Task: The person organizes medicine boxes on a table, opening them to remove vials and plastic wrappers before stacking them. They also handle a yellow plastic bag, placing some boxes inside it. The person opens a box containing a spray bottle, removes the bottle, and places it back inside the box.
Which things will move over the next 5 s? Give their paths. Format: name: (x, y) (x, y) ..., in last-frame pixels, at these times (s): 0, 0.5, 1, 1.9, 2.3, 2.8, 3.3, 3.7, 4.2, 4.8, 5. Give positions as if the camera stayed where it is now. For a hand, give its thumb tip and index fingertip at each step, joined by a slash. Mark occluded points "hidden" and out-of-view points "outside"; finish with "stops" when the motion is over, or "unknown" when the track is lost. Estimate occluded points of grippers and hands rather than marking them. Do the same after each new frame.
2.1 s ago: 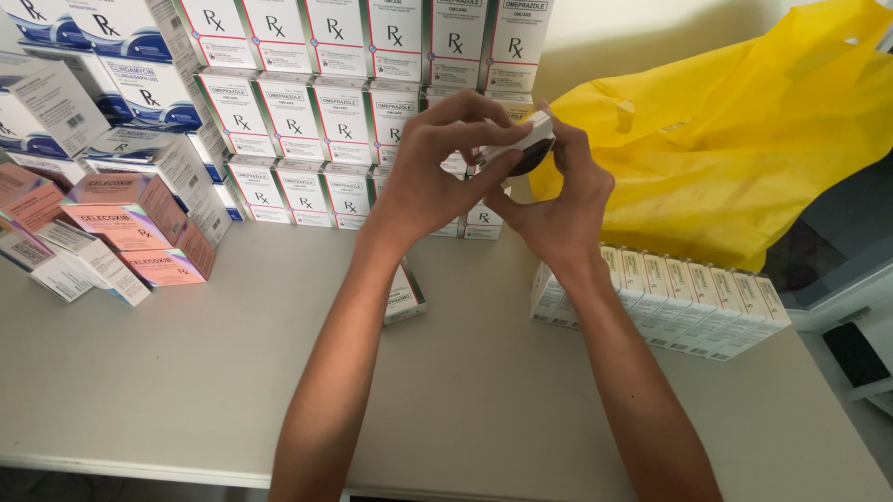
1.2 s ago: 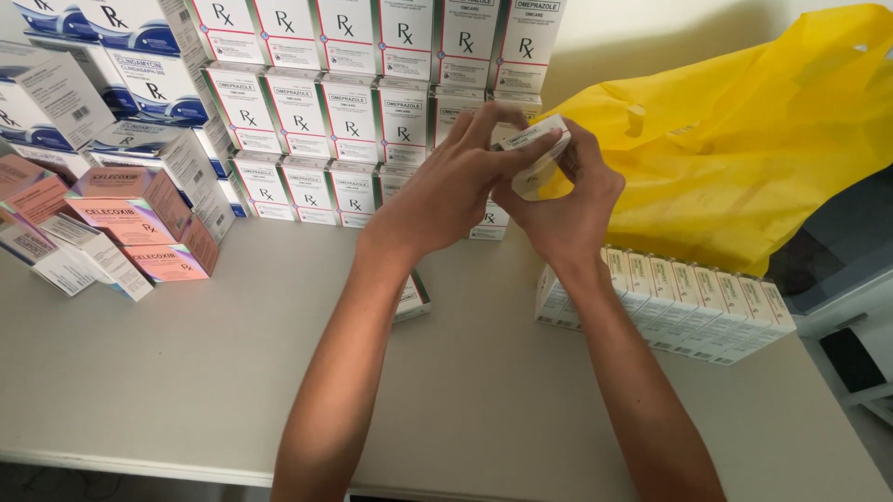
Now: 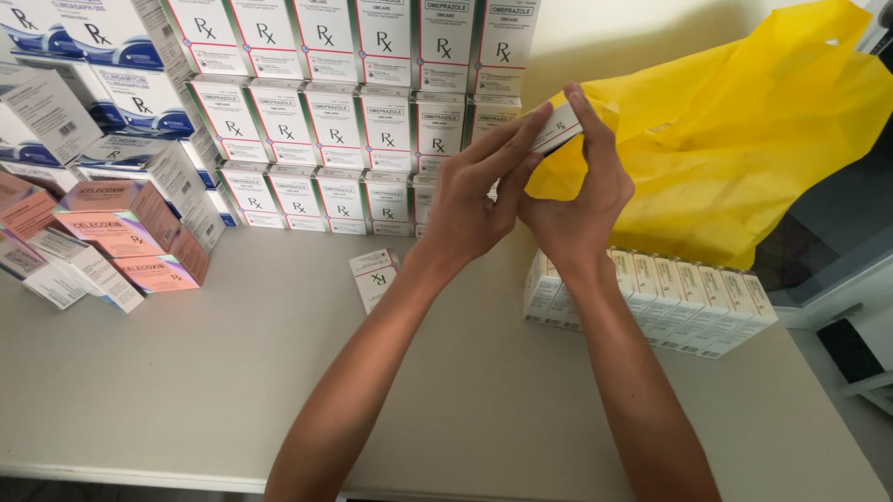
white omeprazole box: (553, 132) (553, 136) (549, 137) (552, 138) (545, 143) (544, 140) (520, 153) (454, 72) outside outside outside
left hand: (533, 157)/(545, 104) (536, 165)/(550, 107) (529, 173)/(549, 109) (532, 175)/(548, 113) (509, 187)/(549, 114) (518, 185)/(551, 114) (474, 176)/(526, 108) (431, 101)/(401, 6) outside outside outside
right hand: (524, 154)/(576, 97) (516, 163)/(570, 100) (518, 165)/(562, 112) (516, 174)/(560, 117) (508, 183)/(556, 104) (510, 172)/(558, 110) (486, 177)/(534, 103) (456, 82)/(493, 30) outside outside outside

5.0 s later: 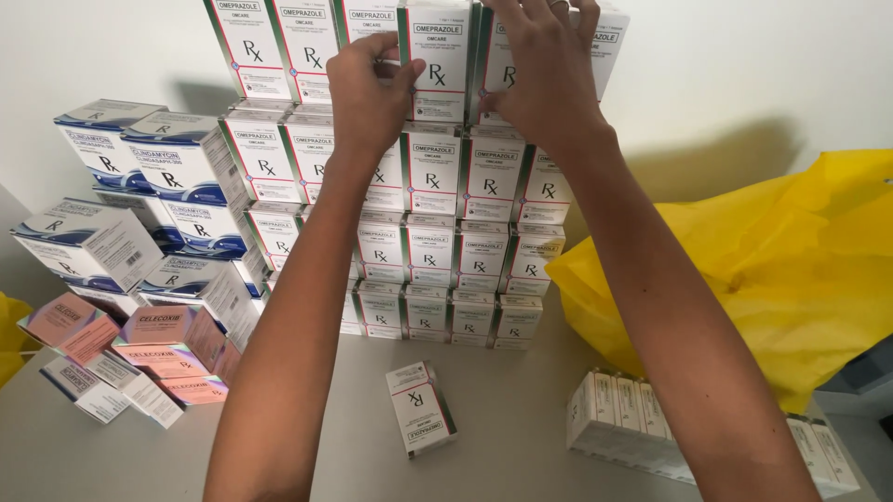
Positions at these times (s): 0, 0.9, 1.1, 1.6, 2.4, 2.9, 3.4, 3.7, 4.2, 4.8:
white omeprazole box: (437, 63) (448, 94) (448, 94) (448, 94) (448, 94) hidden hidden hidden hidden hidden
white omeprazole box: (420, 407) (420, 407) (420, 407) (444, 440) (547, 332) (567, 282) (583, 290) (582, 288) (566, 329) (601, 319)
left hand: (418, 64)/(402, 34) (424, 79)/(391, 59) (441, 289)/(433, 306) (441, 468)/(462, 410) (513, 322)/(515, 287) (539, 295)/(528, 268) (552, 312)/(539, 283) (554, 319)/(538, 285) (546, 328)/(590, 303) (561, 322)/(575, 242)
right hand: (481, 103)/(483, 2) (463, 126)/(466, 24) (456, 258)/(429, 227) (493, 358)/(474, 350) (626, 300)/(637, 282) (644, 295)/(658, 286) (628, 276)/(668, 267) (588, 293)/(638, 244) (571, 345)/(581, 279) (579, 347)/(594, 283)

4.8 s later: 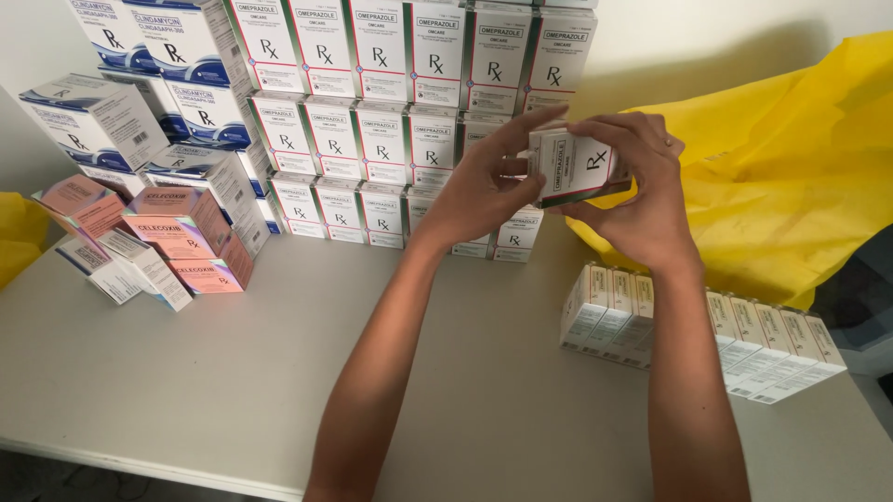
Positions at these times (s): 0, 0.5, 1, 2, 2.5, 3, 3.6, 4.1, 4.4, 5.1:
white omeprazole box: (576, 165) (566, 172) (565, 171) (582, 161) (610, 142) (661, 134) (640, 141) (617, 141) (615, 133) (614, 150)
clear plastic tray with blue-capped vial: hidden hidden hidden hidden (557, 136) (505, 307) (514, 334) stops
left hand: (541, 179)/(556, 95) (514, 179)/(555, 128) (533, 186)/(560, 123) (504, 160)/(544, 151) (547, 161)/(553, 143) (492, 261)/(507, 272) (543, 159)/(548, 162) (566, 155)/(540, 122) (554, 151)/(555, 137) (557, 164)/(552, 155)
right hand: (559, 209)/(573, 133) (567, 210)/(569, 137) (565, 207)/(565, 134) (565, 200)/(590, 125) (577, 183)/(626, 121) (627, 168)/(710, 111) (607, 178)/(667, 99) (595, 170)/(608, 117) (595, 169)/(600, 120) (573, 181)/(591, 115)

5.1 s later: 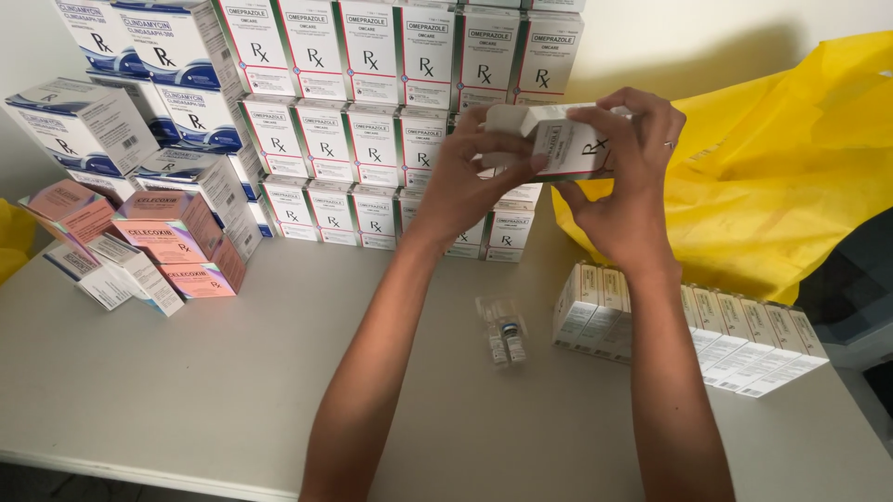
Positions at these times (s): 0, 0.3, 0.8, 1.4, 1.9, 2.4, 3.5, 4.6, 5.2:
white omeprazole box: (573, 144) (609, 142) (510, 243) (494, 275) (511, 273) stops
clear plastic tray with blue-capped vial: (502, 332) (502, 332) (502, 332) (502, 332) (499, 340) (495, 255) (516, 144) (445, 131) (451, 143)
folded paper leaflet: (522, 148) (530, 142) (488, 194) (427, 288) (419, 278) (419, 278) (419, 278) (416, 280) (499, 179)
left hand: (540, 163)/(536, 155) (493, 150)/(490, 150) (471, 176)/(471, 175) (419, 274)/(425, 257) (447, 270)/(454, 243) (472, 287)/(473, 246) (508, 180)/(511, 163) (459, 160)/(449, 142) (476, 166)/(452, 116)
right hand: (556, 181)/(571, 115) (578, 176)/(631, 109) (501, 265)/(508, 213) (505, 288)/(485, 257) (502, 303)/(489, 297) (503, 236)/(502, 231) (530, 172)/(539, 125) (432, 275)/(427, 267) (517, 167)/(533, 151)

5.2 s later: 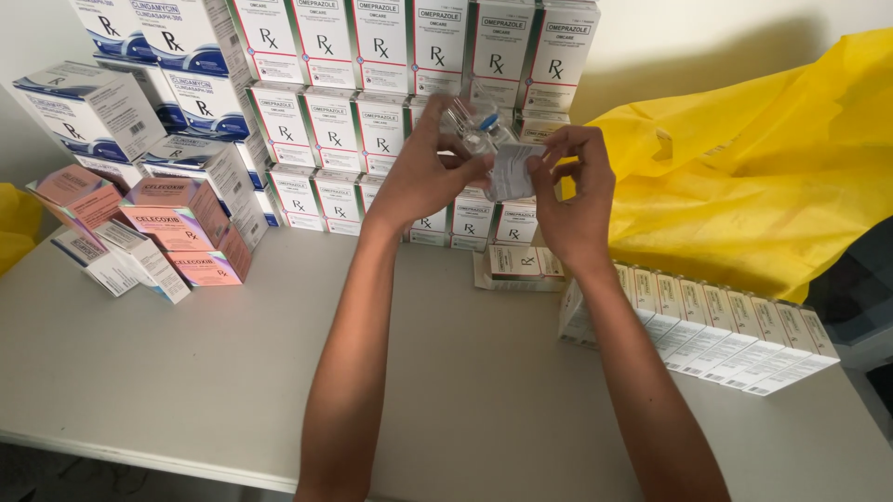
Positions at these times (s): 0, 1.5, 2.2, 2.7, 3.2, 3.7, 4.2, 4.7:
white omeprazole box: (523, 266) (523, 266) (506, 266) (483, 265) (520, 189) (534, 184) (540, 181) (547, 174)
clear plastic tray with blue-capped vial: (474, 131) (490, 123) (468, 119) (469, 118) (468, 93) (479, 101) (489, 114) (524, 130)
folded paper leaflet: (515, 172) (533, 142) (493, 151) (506, 134) (519, 109) (515, 122) (513, 140) (539, 144)
left hand: (491, 158)/(467, 107) (504, 138)/(501, 115) (483, 142)/(467, 117) (492, 130)/(477, 106) (497, 106)/(494, 94) (498, 120)/(476, 95) (501, 132)/(482, 99) (519, 134)/(495, 111)
right hand: (533, 160)/(550, 143) (533, 157)/(545, 135) (513, 290)/(502, 255) (474, 299)/(467, 247) (483, 204)/(511, 145) (494, 200)/(548, 123) (499, 196)/(557, 126) (504, 186)/(572, 121)

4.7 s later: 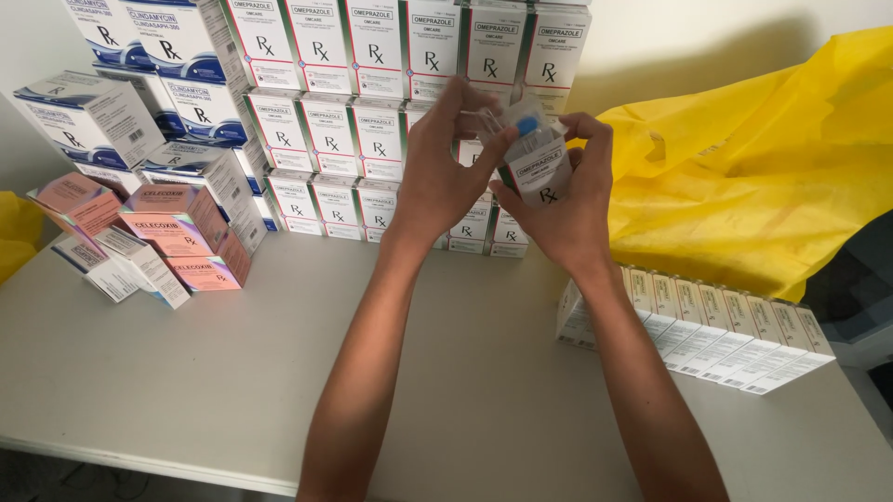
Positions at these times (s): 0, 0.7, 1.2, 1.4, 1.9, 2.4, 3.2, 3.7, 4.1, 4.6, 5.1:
white omeprazole box: (540, 174) (541, 170) (540, 161) (538, 158) (537, 152) (518, 152) outside outside outside outside outside
left hand: (512, 134)/(488, 111) (524, 155)/(531, 132) (521, 154)/(533, 119) (530, 162)/(547, 123) (510, 179)/(552, 135) (486, 155)/(531, 120) outside outside outside outside outside
right hand: (499, 186)/(566, 120) (507, 185)/(555, 135) (509, 180)/(570, 132) (511, 183)/(578, 140) (511, 187)/(584, 153) (511, 175)/(572, 128) outside outside outside outside outside

